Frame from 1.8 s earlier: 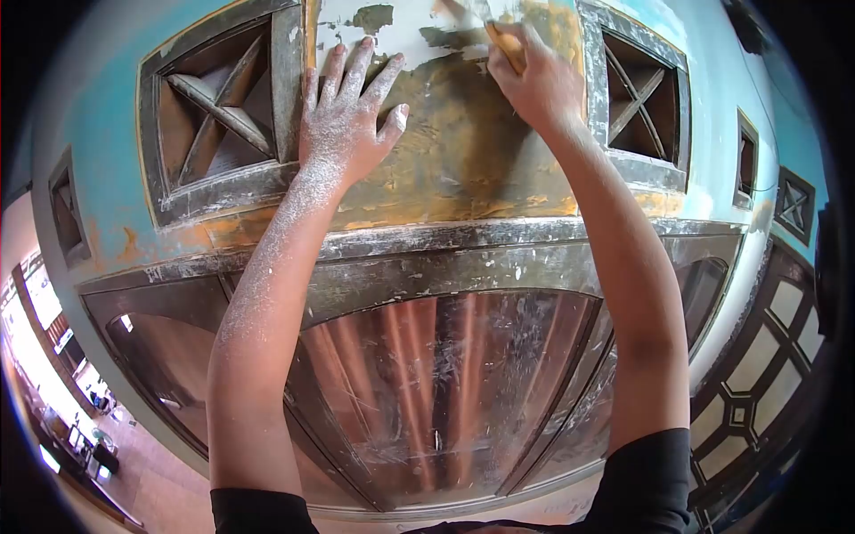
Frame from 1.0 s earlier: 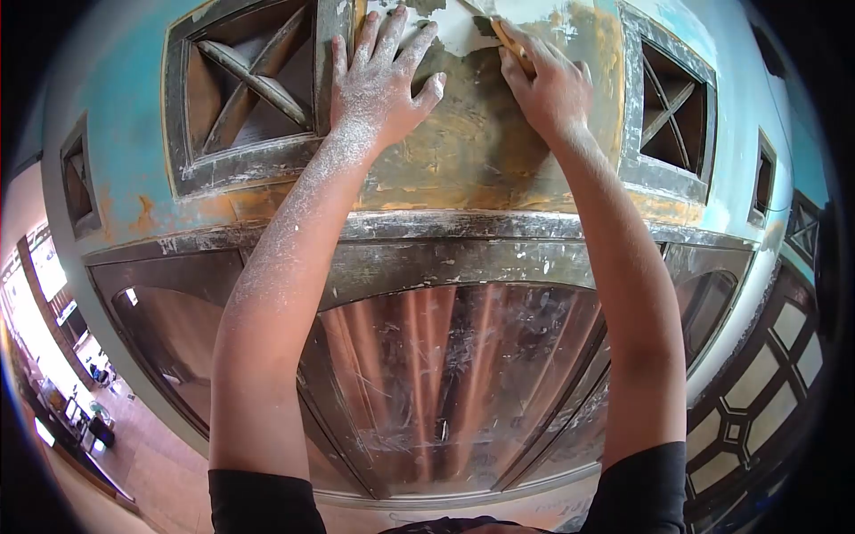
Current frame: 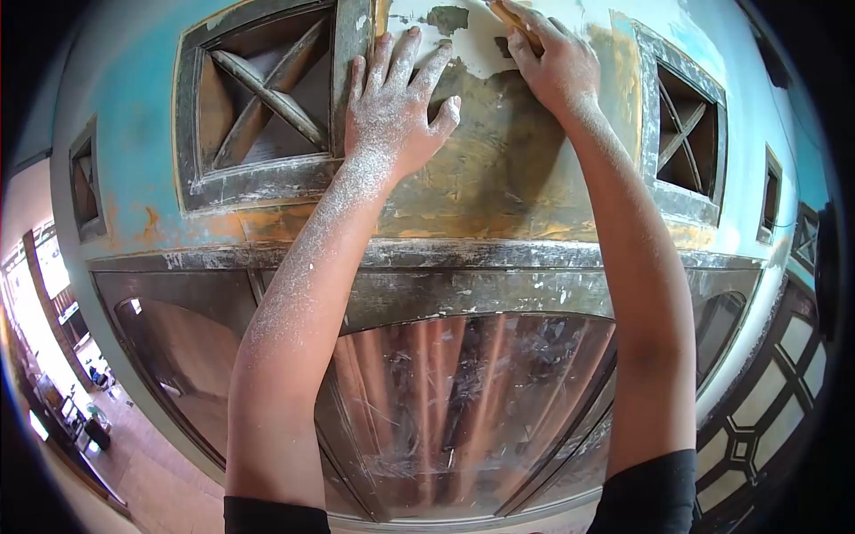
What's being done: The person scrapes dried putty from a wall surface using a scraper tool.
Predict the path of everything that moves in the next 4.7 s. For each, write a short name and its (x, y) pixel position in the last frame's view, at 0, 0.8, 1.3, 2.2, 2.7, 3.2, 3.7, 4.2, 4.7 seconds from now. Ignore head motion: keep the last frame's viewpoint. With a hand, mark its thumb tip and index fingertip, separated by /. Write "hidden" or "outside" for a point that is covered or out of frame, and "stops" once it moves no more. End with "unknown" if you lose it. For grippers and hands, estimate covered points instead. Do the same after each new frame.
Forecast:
metal scraper with yellow handle: (497, 7) (503, 16) (492, 21) (520, 11) outside outside outside outside outside
right hand: (518, 34)/(514, 5) (519, 47)/(525, 24) (507, 51)/(511, 26) (526, 56)/(536, 25) (506, 20)/(523, 3) outside outside (518, 18)/(536, 6) (520, 24)/(533, 13)

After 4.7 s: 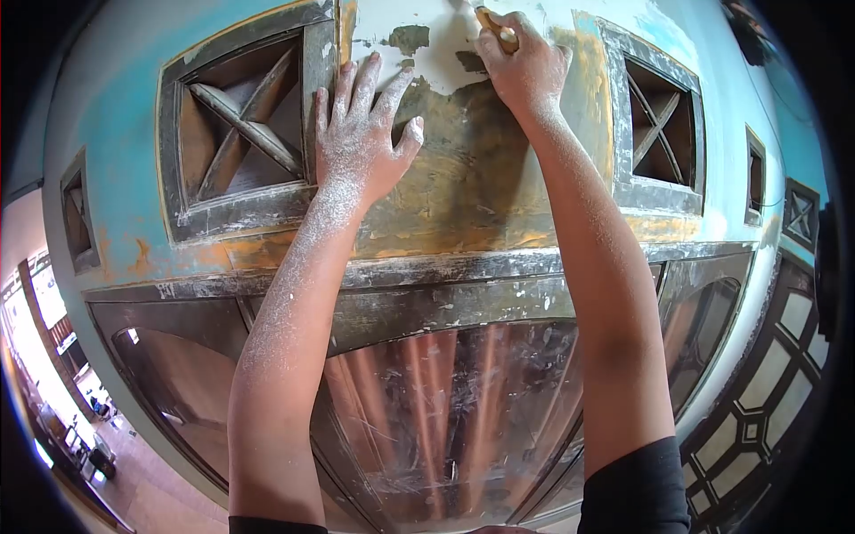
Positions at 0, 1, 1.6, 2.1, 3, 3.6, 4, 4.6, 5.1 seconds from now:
metal scraper with yellow handle: (480, 11) (482, 46) (490, 63) (482, 57) (474, 62) (467, 58) (473, 67) (485, 60) (469, 35)
right hand: (481, 36)/(494, 23) (481, 78)/(496, 60) (489, 94)/(501, 79) (486, 95)/(496, 75) (484, 101)/(489, 68) (478, 96)/(484, 71) (485, 104)/(491, 79) (498, 111)/(498, 67) (490, 129)/(483, 74)

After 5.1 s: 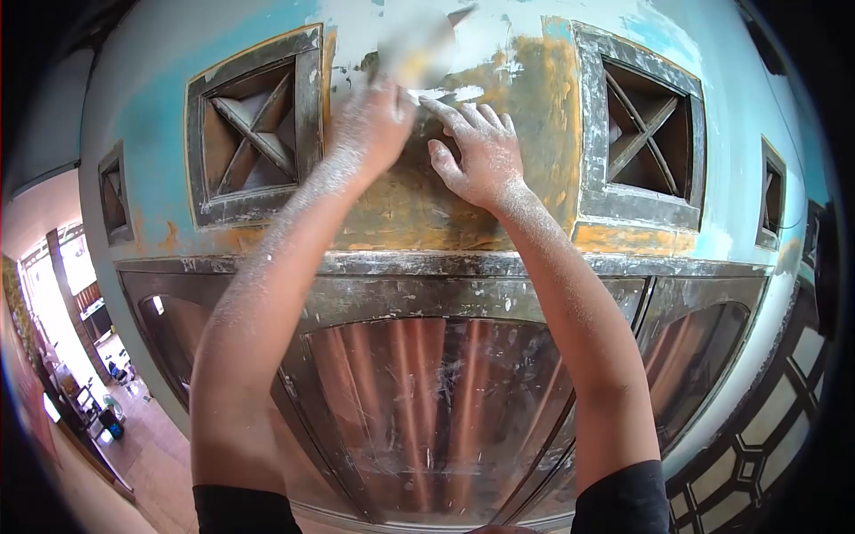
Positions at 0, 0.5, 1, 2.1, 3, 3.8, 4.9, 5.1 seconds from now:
metal scraper with yellow handle: (418, 59) (349, 79) (346, 38) hidden hidden hidden outside outside
left hand: (408, 84)/(396, 46) (353, 110)/(342, 81) (352, 62)/(330, 39) outside outside outside outside outside
right hand: (439, 142)/(434, 92) (481, 93)/(487, 58) (484, 93)/(491, 64) (484, 96)/(494, 64) (488, 116)/(494, 83) (493, 118)/(500, 85) (496, 122)/(504, 91) (499, 120)/(507, 90)

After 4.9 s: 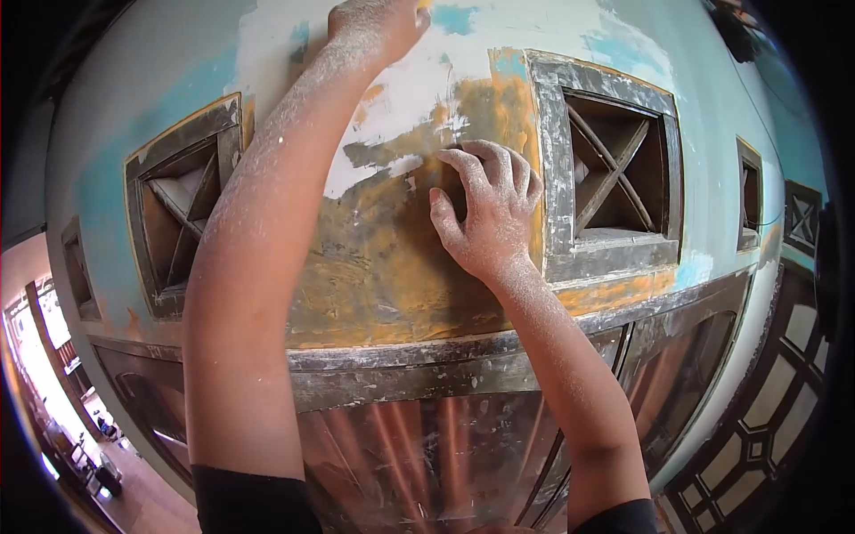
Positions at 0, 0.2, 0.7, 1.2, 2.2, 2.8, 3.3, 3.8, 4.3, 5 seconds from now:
metal scraper with yellow handle: (425, 4) (402, 8) (346, 24) (293, 45) (372, 98) (425, 134) (454, 56) (419, 32) (398, 45) (425, 16)
left hand: (418, 11)/(406, 3) (422, 27)/(406, 18) (338, 52)/(319, 46) (286, 61)/(272, 58) (377, 133)/(357, 109) (408, 178)/(398, 120) (348, 167)/(332, 117) unknown
right hand: (440, 197)/(447, 158) (443, 195)/(450, 156) (442, 199)/(450, 157) (445, 206)/(452, 164) (448, 212)/(452, 164) (430, 178)/(422, 150) (452, 81)/(470, 51) (422, 53)/(428, 31) (403, 62)/(429, 47) (414, 26)/(433, 9)

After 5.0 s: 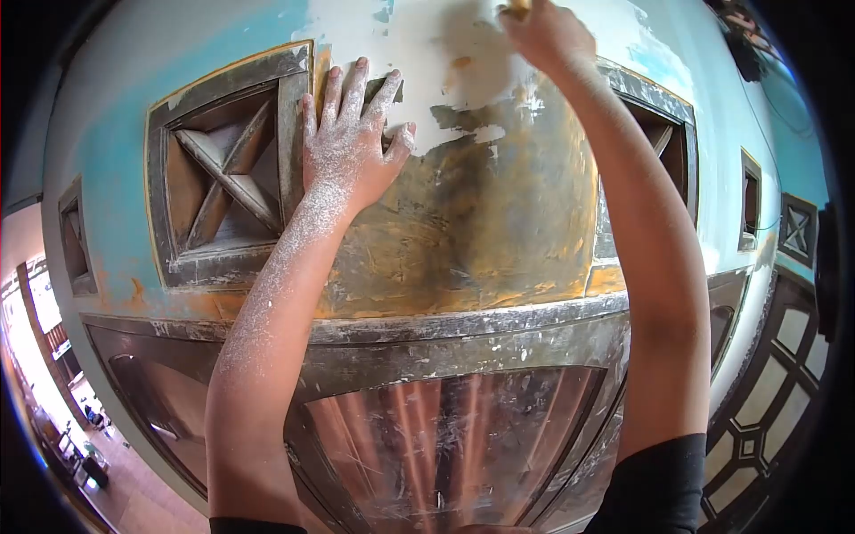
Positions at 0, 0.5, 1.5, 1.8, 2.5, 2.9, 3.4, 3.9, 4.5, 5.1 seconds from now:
metal scraper with yellow handle: (516, 7) (541, 1) outside (573, 31) (536, 147) (531, 228) (520, 186) (481, 204) (450, 161) (466, 159)
right hand: (509, 13)/(520, 2) outside outside outside (531, 176)/(544, 151) (528, 257)/(537, 227) (517, 222)/(528, 190) (479, 248)/(492, 210) (451, 198)/(461, 165) (463, 194)/(472, 163)

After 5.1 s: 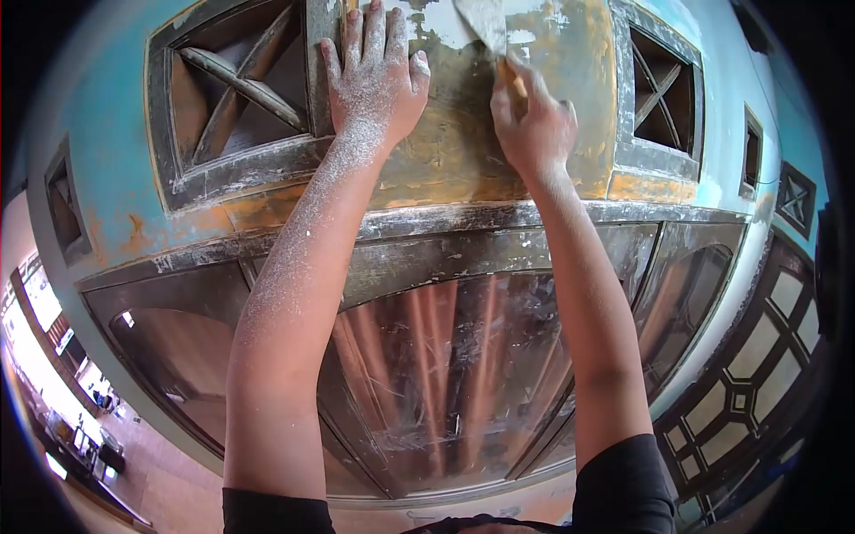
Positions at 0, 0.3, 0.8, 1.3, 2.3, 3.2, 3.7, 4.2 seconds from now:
metal scraper with yellow handle: (501, 56) (484, 25) (472, 29) (450, 25) outside outside outside (492, 4)
right hand: (498, 86)/(506, 61) (488, 52)/(497, 26) (472, 60)/(481, 31) (451, 54)/(456, 22) outside outside outside (489, 26)/(499, 4)

